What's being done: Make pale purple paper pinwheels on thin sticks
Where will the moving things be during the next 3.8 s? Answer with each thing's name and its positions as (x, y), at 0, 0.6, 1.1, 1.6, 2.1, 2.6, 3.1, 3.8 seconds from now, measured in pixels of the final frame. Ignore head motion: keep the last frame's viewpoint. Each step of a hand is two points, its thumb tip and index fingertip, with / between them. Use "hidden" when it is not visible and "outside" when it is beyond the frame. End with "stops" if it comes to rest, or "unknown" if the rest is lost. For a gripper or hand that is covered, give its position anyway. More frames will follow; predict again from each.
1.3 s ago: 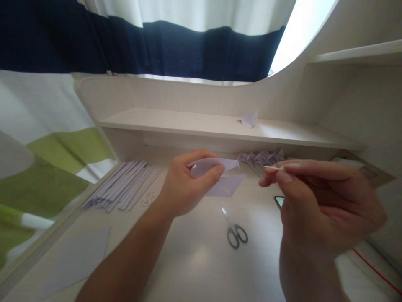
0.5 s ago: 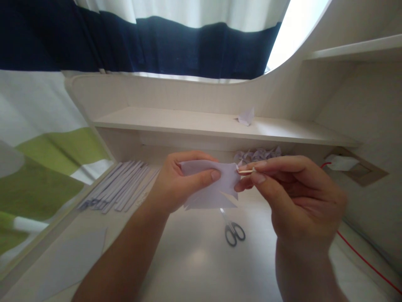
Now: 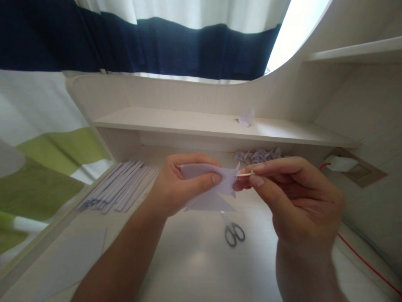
pale purple slit paper square: (212, 185) (212, 187) (212, 189) (211, 182) (208, 179) (207, 180) (204, 178) (204, 175)
thin wooden toothpick: (246, 174) (246, 173) (245, 177) (235, 178) stops
right hand: (250, 176)/(255, 172) (251, 175)/(257, 171) (250, 177)/(256, 174) (243, 181)/(245, 177) (242, 180)/(246, 176) (243, 179)/(246, 175) (243, 181)/(248, 178) (241, 183)/(242, 176)

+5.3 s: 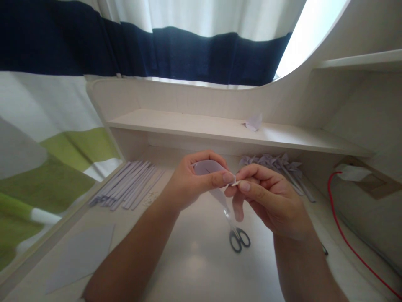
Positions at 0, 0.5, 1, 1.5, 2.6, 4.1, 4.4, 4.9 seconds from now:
pale purple slit paper square: (213, 179) (210, 173) (210, 175) (210, 174) (209, 177) (207, 185) stops
thin wooden toothpick: (236, 184) (239, 176) (238, 179) (239, 177) (238, 176) (238, 181) stops
left hand: (237, 180)/(225, 172) (231, 175)/(220, 170) (231, 174)/(221, 171) (231, 172)/(221, 171) (229, 175)/(221, 172) (234, 180)/(218, 172) stops
right hand: (240, 182)/(237, 182) (243, 178)/(244, 174) (239, 183)/(243, 178) (241, 181)/(245, 175) (241, 181)/(244, 176) (239, 185)/(242, 180) stops

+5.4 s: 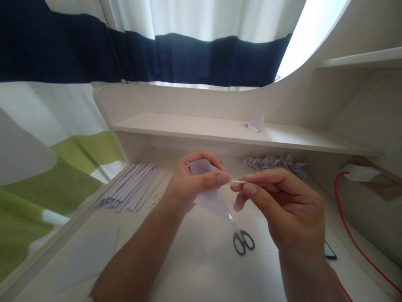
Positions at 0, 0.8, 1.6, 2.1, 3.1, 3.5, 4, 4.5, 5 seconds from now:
pale purple slit paper square: (209, 186) (208, 187) (205, 191) (206, 193) (213, 193) (209, 193) (209, 193) (210, 192) (210, 189)
left hand: (234, 180)/(218, 172) (233, 182)/(218, 173) (230, 187)/(213, 177) (229, 190)/(216, 179) (238, 188)/(221, 180) (232, 183)/(215, 177) (231, 181)/(218, 178) (232, 181)/(218, 177) (236, 179)/(218, 177)
right hand: (242, 184)/(246, 181) (240, 186)/(244, 181) (240, 190)/(244, 184) (237, 192)/(241, 189) (242, 190)/(242, 189) (244, 185)/(247, 185) stops

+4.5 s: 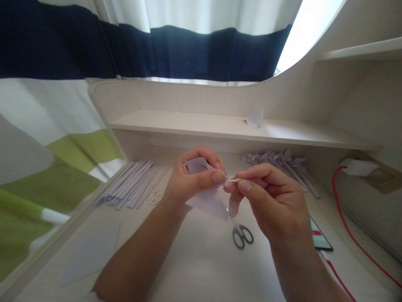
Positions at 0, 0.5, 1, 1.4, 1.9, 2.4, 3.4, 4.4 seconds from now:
pale purple slit paper square: (207, 189) (208, 186) (211, 178) (224, 183) (226, 183) (225, 183) (223, 186) (222, 194)
thin wooden toothpick: (235, 180) (237, 178) (237, 172) (242, 168) (245, 164) (246, 165) (244, 172) (236, 175)
left hand: (229, 177)/(215, 174) (232, 176)/(215, 173) (231, 168)/(220, 163) (236, 172)/(224, 165) (242, 179)/(233, 172) (244, 178)/(235, 172) (241, 184)/(227, 170) (242, 181)/(232, 170)
right hand: (238, 182)/(241, 179) (240, 181)/(242, 178) (240, 174)/(240, 173) (245, 170)/(250, 166) (249, 169)/(253, 164) (247, 167)/(254, 165) (244, 175)/(250, 171) (242, 175)/(241, 168)

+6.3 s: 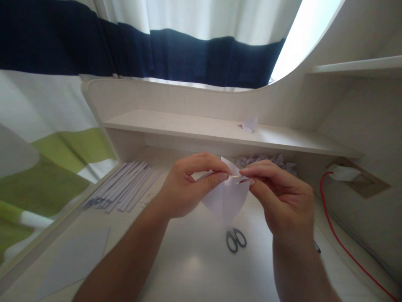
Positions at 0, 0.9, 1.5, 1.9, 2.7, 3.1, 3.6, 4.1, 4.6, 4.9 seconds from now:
pale purple slit paper square: (224, 189) (223, 187) (223, 189) (223, 194) (215, 180) (215, 179) (215, 181) stops
thin wooden toothpick: (236, 176) (234, 175) (234, 176) (235, 177) (228, 174) (228, 173) (228, 175) (225, 175) hidden hidden
left hand: (229, 175)/(233, 174) (231, 175)/(231, 175) (229, 178)/(228, 177) (230, 179)/(228, 179) (220, 171)/(223, 171) (220, 172)/(224, 172) (220, 173)/(225, 171) (218, 172)/(224, 171) (220, 174)/(225, 175) (220, 173)/(225, 176)
right hand: (245, 178)/(242, 175) (243, 177)/(240, 173) (244, 178)/(240, 174) (241, 179)/(239, 176) (233, 175)/(231, 171) (236, 177)/(230, 174) (236, 179)/(230, 174) (233, 178)/(229, 175) (226, 180)/(227, 177) (225, 179)/(228, 176)

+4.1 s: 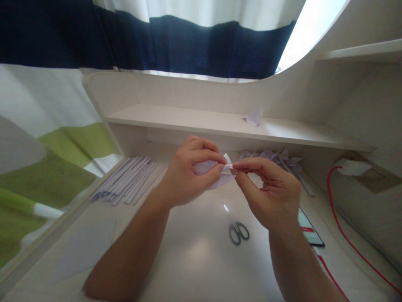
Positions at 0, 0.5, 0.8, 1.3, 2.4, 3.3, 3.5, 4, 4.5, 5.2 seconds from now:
pale purple slit paper square: (217, 172) (215, 174) (215, 174) (214, 170) (217, 163) (205, 179) (207, 176) (212, 177) stops
thin wooden toothpick: (229, 169) hidden hidden hidden (228, 166) (216, 183) (218, 178) (225, 174) (224, 179) (225, 179)
left hand: (222, 166)/(228, 165) (223, 167)/(229, 169) (223, 167)/(229, 169) (223, 171)/(225, 174) (203, 141)/(199, 132) (208, 162)/(208, 163) (206, 160)/(206, 162) (208, 168)/(214, 169) (211, 171)/(215, 172) (212, 173)/(215, 173)
right hand: (238, 172)/(233, 169) (230, 174)/(231, 170) (229, 172)/(232, 169) (228, 180)/(224, 172) (231, 172)/(231, 170) (220, 189)/(219, 188) (223, 183)/(222, 183) (230, 180)/(230, 180) (231, 183)/(230, 185) (230, 185)/(230, 185)

